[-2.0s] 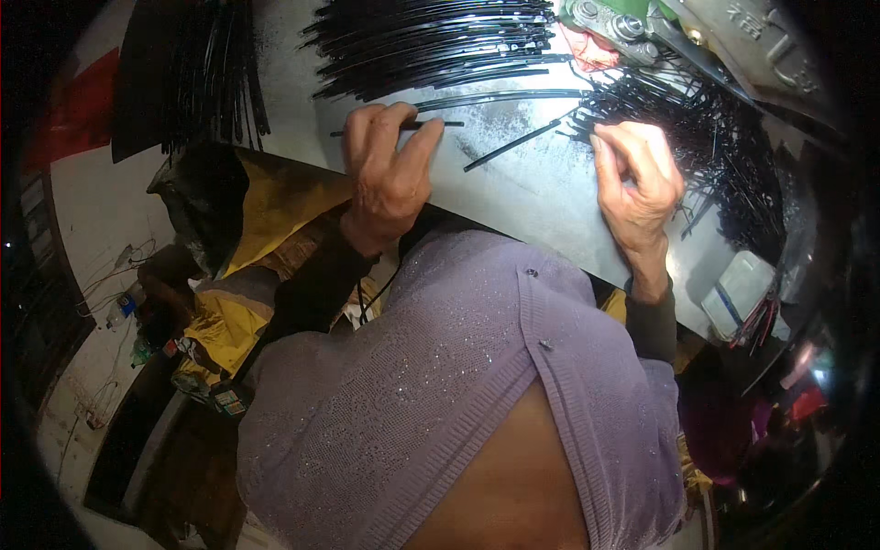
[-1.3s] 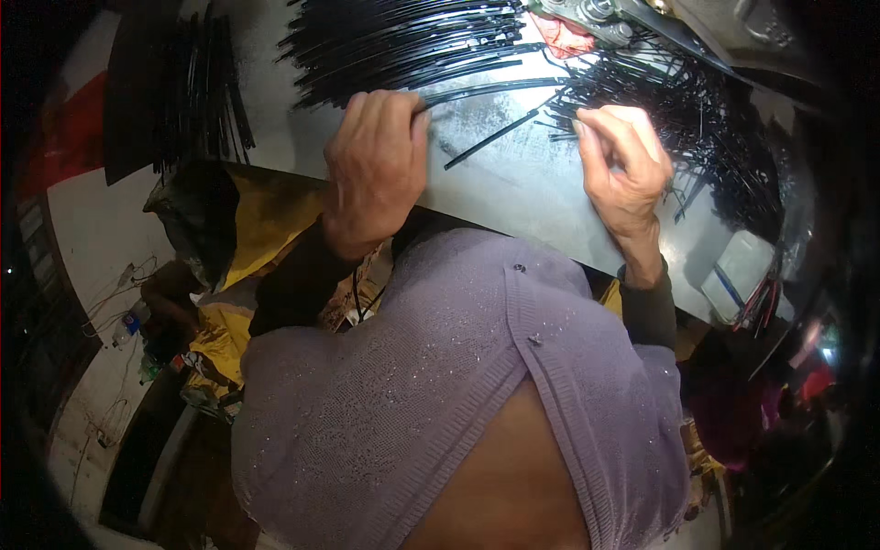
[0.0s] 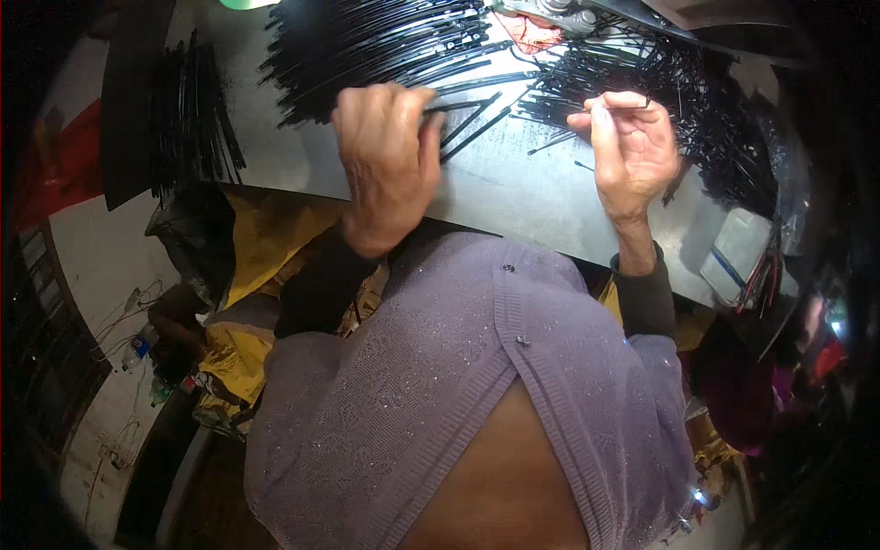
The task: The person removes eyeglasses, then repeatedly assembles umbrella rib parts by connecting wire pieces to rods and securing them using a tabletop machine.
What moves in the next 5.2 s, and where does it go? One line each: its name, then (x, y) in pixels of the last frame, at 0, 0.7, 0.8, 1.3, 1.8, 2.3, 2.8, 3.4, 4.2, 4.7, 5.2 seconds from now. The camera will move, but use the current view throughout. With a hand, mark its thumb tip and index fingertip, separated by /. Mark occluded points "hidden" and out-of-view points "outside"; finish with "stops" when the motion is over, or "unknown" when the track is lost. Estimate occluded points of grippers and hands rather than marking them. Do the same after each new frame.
short black rod: (437, 109) (475, 105) (480, 79) (514, 19) (527, 13) (529, 38) (530, 66) (593, 158) (568, 46) (576, 45) (586, 47)
short thin wire: (553, 143) (568, 172) (567, 175) (535, 45) (546, 31) (567, 13) (573, 84) (573, 169) (540, 35) (552, 24) (562, 24)
long black channel rib: (461, 87) (461, 87) hidden hidden hidden hidden hidden (493, 38) hidden hidden hidden
left hand: (439, 113)/(433, 96) (464, 115)/(463, 108) (465, 90)/(463, 82) (507, 27)/(514, 16) (516, 26)/(522, 9) (530, 13)/outside (520, 29)/(535, 13) (486, 50)/(499, 30) (505, 25)/outside (510, 28)/(527, 4) (524, 20)/outside
right hand: (594, 108)/(607, 96) (589, 185)/(592, 182) (586, 189)/(589, 185) (537, 75)/(542, 66) (546, 53)/(544, 49) (569, 37)/(563, 32) (559, 19)/(531, 31) (602, 176)/(607, 164) (530, 53)/(522, 40) (542, 50)/(531, 40) (552, 51)/(543, 39)

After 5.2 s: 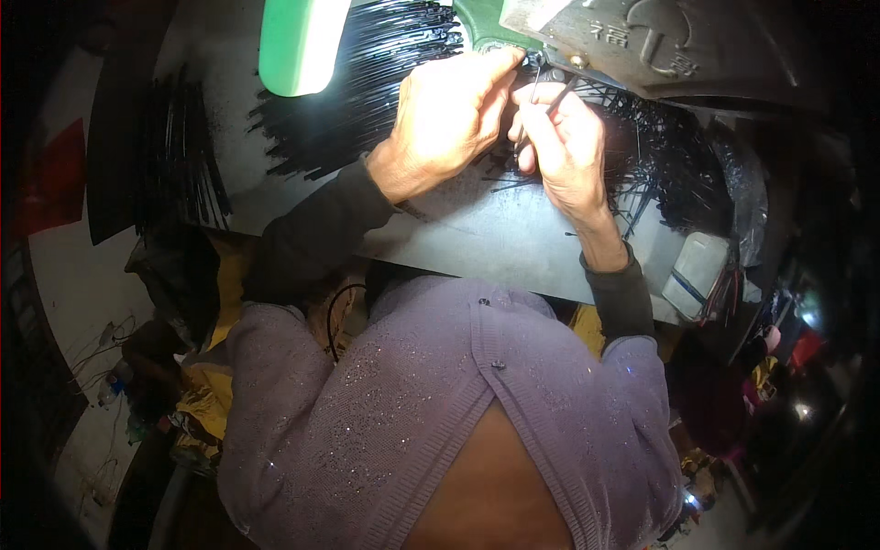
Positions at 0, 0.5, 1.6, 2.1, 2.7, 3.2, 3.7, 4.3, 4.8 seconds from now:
short black rod: (555, 103) (558, 100) (556, 104) (562, 101) (509, 112) (526, 83) (529, 50) (545, 103) (556, 151)
long black channel rib: hidden hidden hidden hidden (449, 115) (470, 80) (501, 45) (521, 50) (545, 136)
left hand: (500, 79)/(519, 53) (510, 77)/(523, 52) (508, 77)/(517, 55) (492, 90)/(518, 45) (436, 117)/(454, 139) (423, 92)/(441, 100) (458, 33)/(487, 42) (457, 30)/(475, 37) (493, 84)/(517, 86)
right hand: (525, 108)/(516, 96) (525, 102)/(520, 90) (528, 102)/(522, 89) (535, 105)/(527, 97) (531, 92)/(500, 91) (609, 96)/(579, 78) (619, 79)/(582, 60) (609, 88)/(572, 72) (688, 171)/(697, 159)

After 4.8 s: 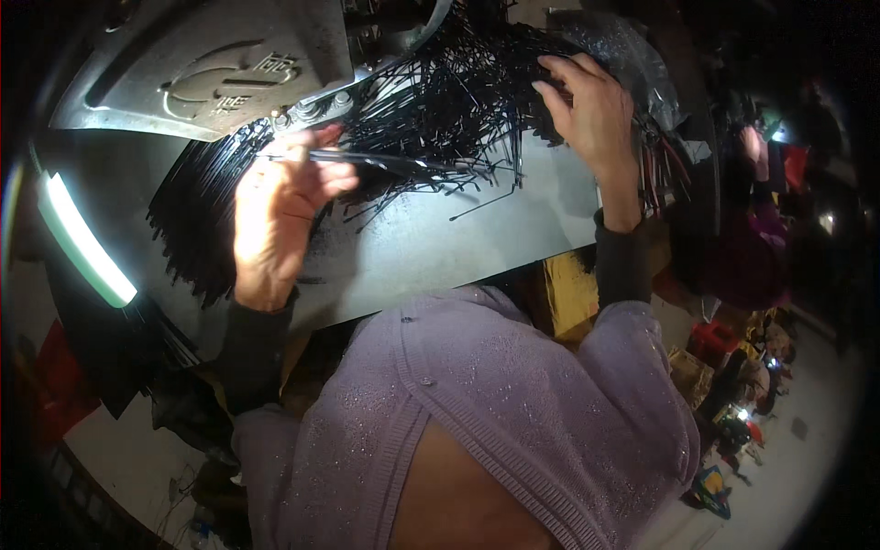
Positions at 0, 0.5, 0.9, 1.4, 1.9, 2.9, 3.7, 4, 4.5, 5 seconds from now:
short black rod: (378, 164) (333, 216) (321, 217) (318, 222) (315, 217) (308, 218) (347, 204) (349, 203) (350, 209) (353, 197)
long black channel rib: (360, 158) (317, 216) (296, 220) (290, 225) (285, 221) (274, 222) (307, 213) (311, 214) (304, 216) (309, 202)
long thin ball-tipped rib: hidden (421, 124) (398, 188) (382, 201) (380, 195) (387, 177) (364, 189) (352, 195) (342, 199) (343, 190)
left hand: (284, 155)/(315, 133) (313, 160)/(334, 142) (315, 152)/(317, 141) (316, 147)/(308, 121) (313, 139)/(311, 105) (306, 132)/(313, 119) (324, 128)/(319, 119) (327, 127)/(321, 119) (322, 120)/(318, 112) (323, 109)/(321, 85)
right hand: (543, 82)/(545, 65) (381, 136)/(366, 117) (342, 140)/(349, 146) (330, 134)/(340, 153) (333, 116)/(341, 144) (341, 102)/(357, 135) (361, 172)/(359, 184) (362, 177)/(355, 178) (352, 175)/(348, 185) (347, 167)/(344, 172)

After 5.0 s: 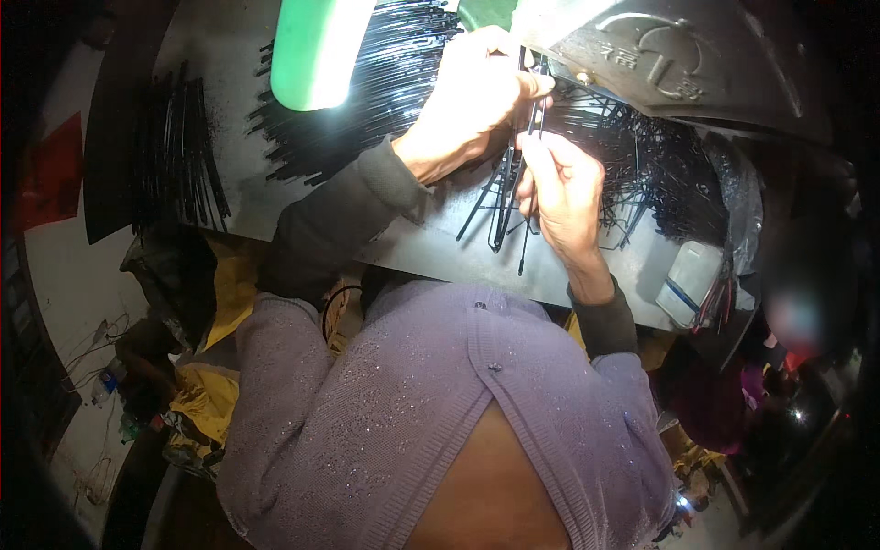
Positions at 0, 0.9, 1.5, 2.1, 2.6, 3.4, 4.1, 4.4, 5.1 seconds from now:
long black channel rib: (507, 158) (257, 173) (215, 159) stops
long thin ball-tipped rib: (533, 168) (287, 181) (229, 164) stops
short black rod: hidden (407, 183) (416, 173) (490, 93) (511, 88) (523, 77) hidden hidden (499, 211)
short thin wire: hidden (522, 223) (529, 213) (519, 143) (535, 107) (543, 89) (542, 84) (529, 114) (494, 189)
left hand: (542, 82)/(549, 61) (264, 59)/(266, 40) (414, 176)/(412, 170) (485, 102)/(500, 75) (504, 92)/(511, 88) (501, 82)/(523, 71) (506, 92)/(512, 67) (517, 136)/(531, 102) (412, 98)/(410, 86)
right hand: (524, 143)/(511, 144) (555, 176)/(556, 168) (536, 200)/(542, 199) (520, 158)/(518, 151) (531, 124)/(531, 116) (541, 110)/(536, 102) (539, 98)/(533, 94) (552, 85)/(535, 87) (503, 203)/(499, 184)

